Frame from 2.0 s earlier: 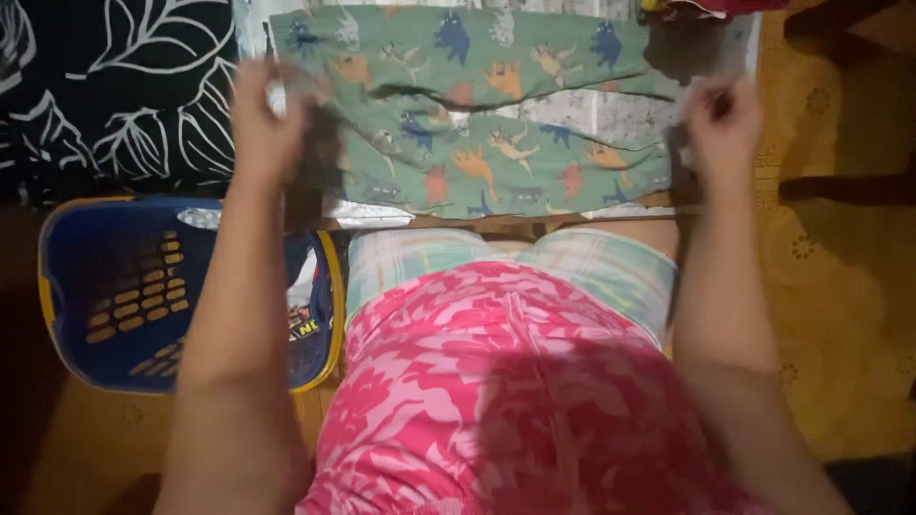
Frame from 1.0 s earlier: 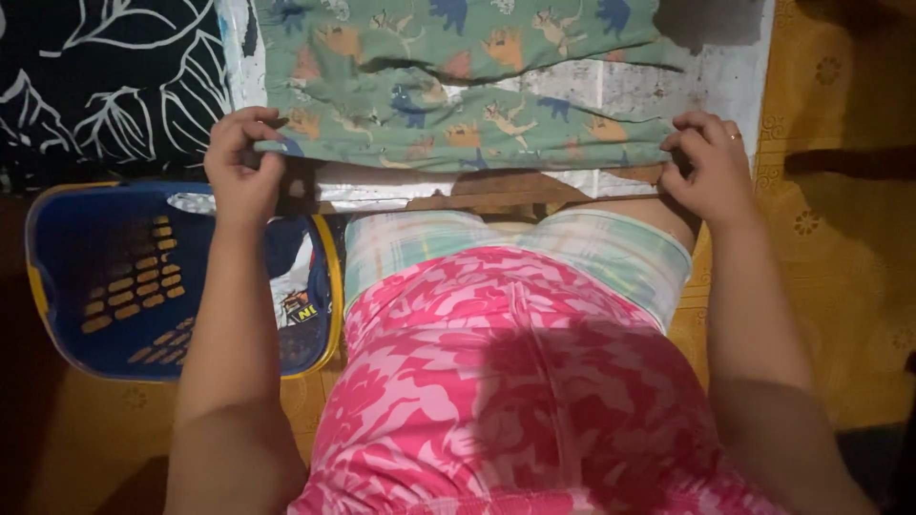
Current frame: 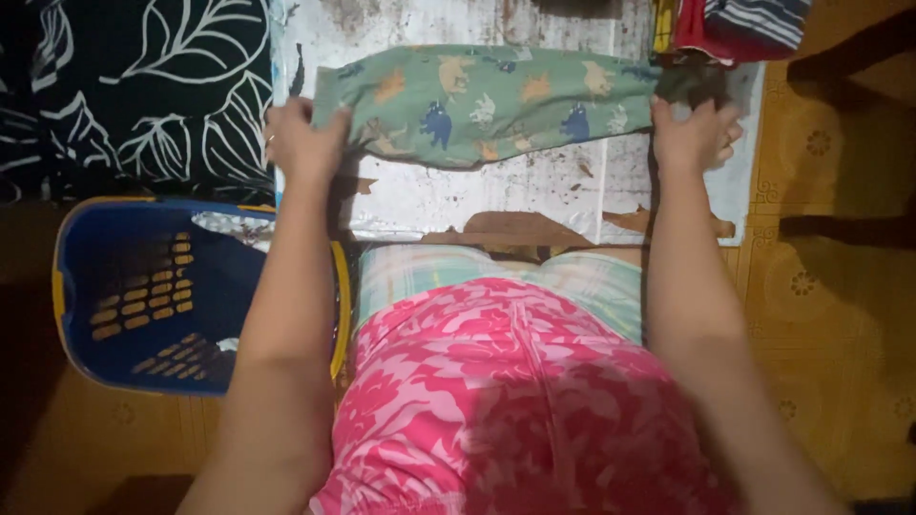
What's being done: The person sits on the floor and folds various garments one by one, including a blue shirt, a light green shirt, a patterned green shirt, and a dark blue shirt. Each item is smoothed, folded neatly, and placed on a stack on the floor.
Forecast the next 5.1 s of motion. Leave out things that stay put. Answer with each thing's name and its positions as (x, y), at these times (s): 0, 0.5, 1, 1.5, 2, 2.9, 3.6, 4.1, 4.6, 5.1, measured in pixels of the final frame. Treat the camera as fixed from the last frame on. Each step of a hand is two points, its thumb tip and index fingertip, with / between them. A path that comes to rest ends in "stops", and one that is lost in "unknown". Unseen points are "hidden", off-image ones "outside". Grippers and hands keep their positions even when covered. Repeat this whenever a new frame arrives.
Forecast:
green dinosaur-print pants: (490, 100) (496, 158) (441, 161) (523, 151) (533, 131) (524, 152) outside outside outside hidden
left hand: (344, 108)/(311, 103) (317, 139)/(300, 130) (331, 151)/(303, 115) (517, 160)/(484, 78) (528, 207)/(544, 144) (433, 97)/(424, 73) (475, 79)/(448, 33) (470, 86)/(447, 42) (466, 74)/(444, 29) (439, 66)/(422, 32)
right hand: (653, 99)/(700, 99) (690, 149)/(724, 142) (494, 172)/(516, 138) (584, 150)/(588, 146) (583, 171)/(604, 147) (539, 173)/(554, 128) (600, 6)/outside outside outside (343, 135)/(312, 104)

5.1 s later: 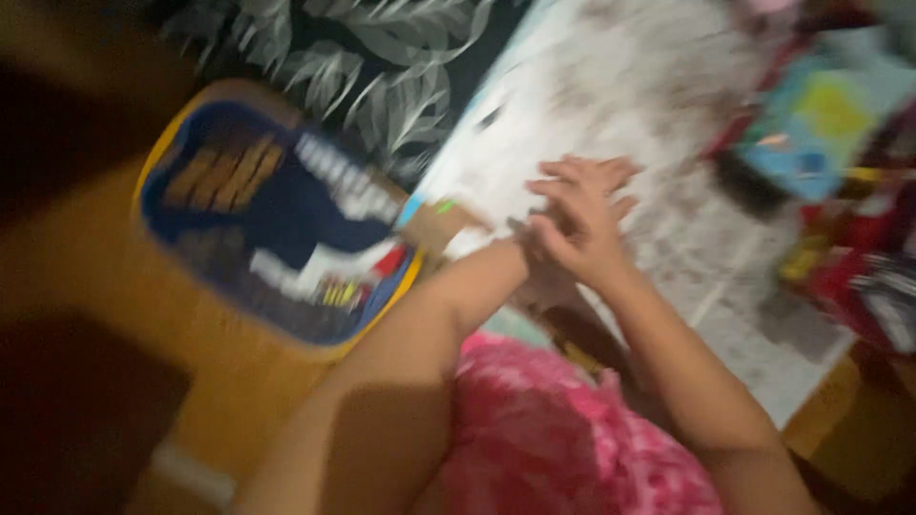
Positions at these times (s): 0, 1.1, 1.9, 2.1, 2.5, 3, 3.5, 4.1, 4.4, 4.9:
navy blue pants: (301, 217) (316, 212) (450, 121) (693, 256) (700, 256) (669, 236) (562, 206) (660, 267) (648, 245) (624, 232)
left hand: (631, 204)/(636, 173) (355, 233)/(349, 221) (453, 201)/(430, 156) (647, 384)/(655, 348) (658, 260)/(652, 240) (683, 222)/(672, 201) (545, 152)/(552, 153) (814, 166)/(823, 164) (677, 98)/(704, 106) (538, 154)/(571, 95)
right hand: (536, 223)/(534, 190) (468, 311)/(453, 290) (546, 302)/(540, 281) (628, 310)/(629, 291) (747, 309)/(754, 297) (694, 299)/(684, 281) (815, 297)/(821, 283) (722, 305)/(726, 242) (781, 428)/(793, 356) (815, 300)/(822, 295)

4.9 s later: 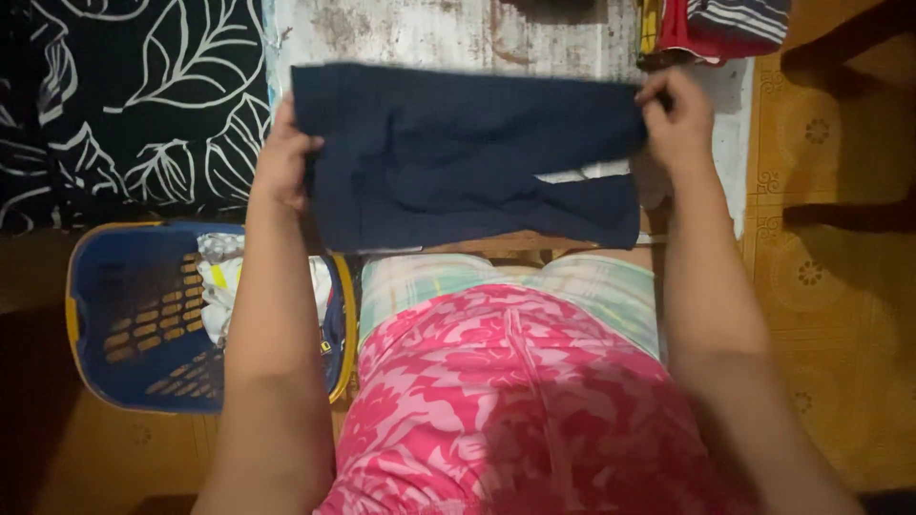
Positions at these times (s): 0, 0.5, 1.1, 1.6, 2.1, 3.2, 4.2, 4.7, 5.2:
navy blue pants: (465, 154) (470, 127) (470, 107) (468, 90) (467, 127) (484, 123) (494, 114) (510, 25) outside
left hand: (319, 147)/(308, 77) (384, 226)/(368, 174) (314, 173)/(308, 151) (335, 81)/(286, 73) (344, 146)/(333, 141) (536, 182)/(516, 132) (467, 126)/(433, 109) (455, 63)/(442, 35) (477, 81)/(438, 39)
right hand: (641, 105)/(643, 97) (593, 239)/(599, 207) (671, 164)/(695, 140) (622, 68)/(675, 43) (620, 122)/(649, 101) (569, 142)/(573, 135) (472, 208)/(473, 113) (551, 43)/outside outside

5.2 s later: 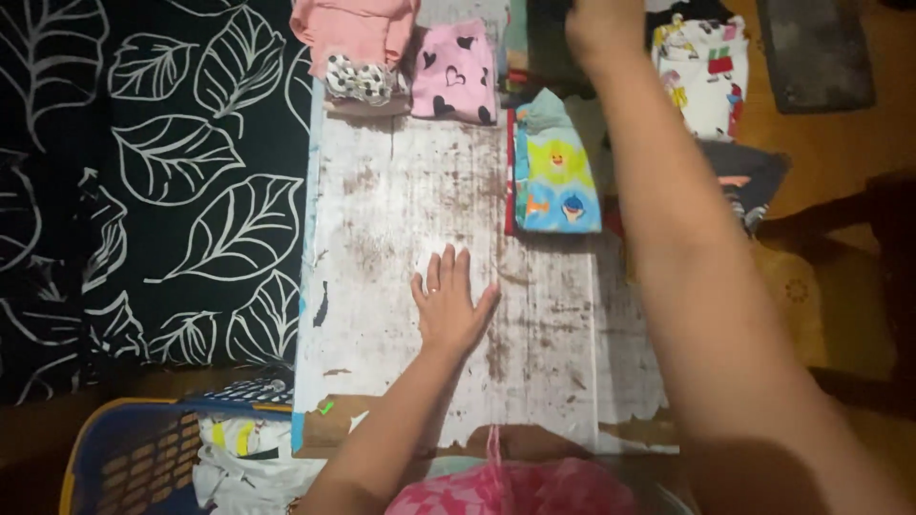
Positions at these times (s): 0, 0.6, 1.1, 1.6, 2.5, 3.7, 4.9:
clothes stack with blue shark-print top: (555, 169) (555, 169) (555, 169) (555, 169) (555, 169) (578, 161) (467, 298)
white garment with yellow print: (250, 465) (250, 465) (250, 465) (250, 465) (245, 478) (243, 512) (243, 512)
left hand: (495, 288)/(461, 252) (495, 286)/(460, 251) (463, 321)/(449, 288) (299, 456)/(273, 457) (239, 460)/(237, 447) (409, 381)/(388, 360) (446, 361)/(410, 341)
right hand: (575, 2)/(576, 1) (532, 81)/(526, 15) (409, 414)/(383, 363) (379, 509)/(337, 461) (400, 462)/(377, 438) (604, 168)/(624, 164) (452, 366)/(454, 331)

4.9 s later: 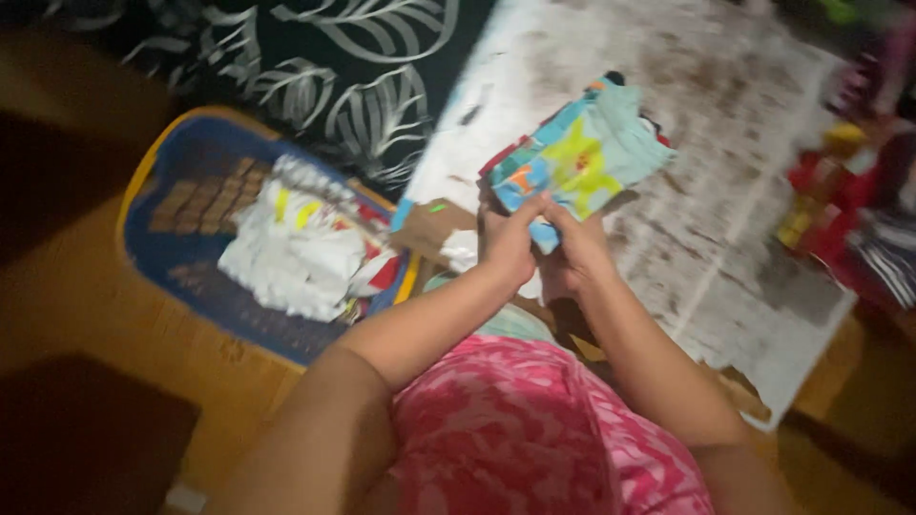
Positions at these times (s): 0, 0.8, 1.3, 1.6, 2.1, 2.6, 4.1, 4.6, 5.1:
clothes stack with blue shark-print top: (580, 157) (389, 112) (257, 54) outside (229, 30) outside (241, 7) hidden hidden
left hand: (544, 195)/(514, 165) (344, 175)/(367, 136) (267, 92)/(243, 79) outside (217, 30)/(209, 45) outside/(165, 19) (190, 5)/outside unknown
right hand: (543, 205)/(555, 179) (423, 105)/(432, 79) (400, 144)/(402, 102) (406, 134)/(410, 108) (403, 131)/(407, 109) (410, 135)/(416, 112) (428, 200)/(432, 151) stops

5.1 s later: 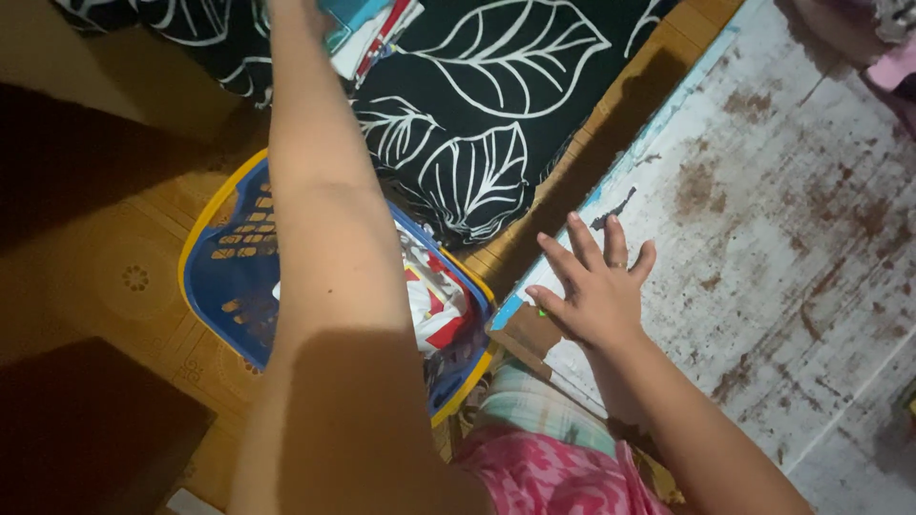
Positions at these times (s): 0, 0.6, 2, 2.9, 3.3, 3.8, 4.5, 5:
clothes stack with blue shark-print top: hidden outside (515, 67) (515, 67) (515, 67) (515, 67) hidden hidden
clothes stack with dark striped top: (903, 361) (903, 361) (903, 361) outside outside (725, 281) (725, 281) (714, 276)
right hand: (530, 291)/(544, 239) (531, 290)/(545, 237) outside outside outside (732, 351)/(755, 324) (788, 326)/(781, 292) (772, 336)/(759, 305)

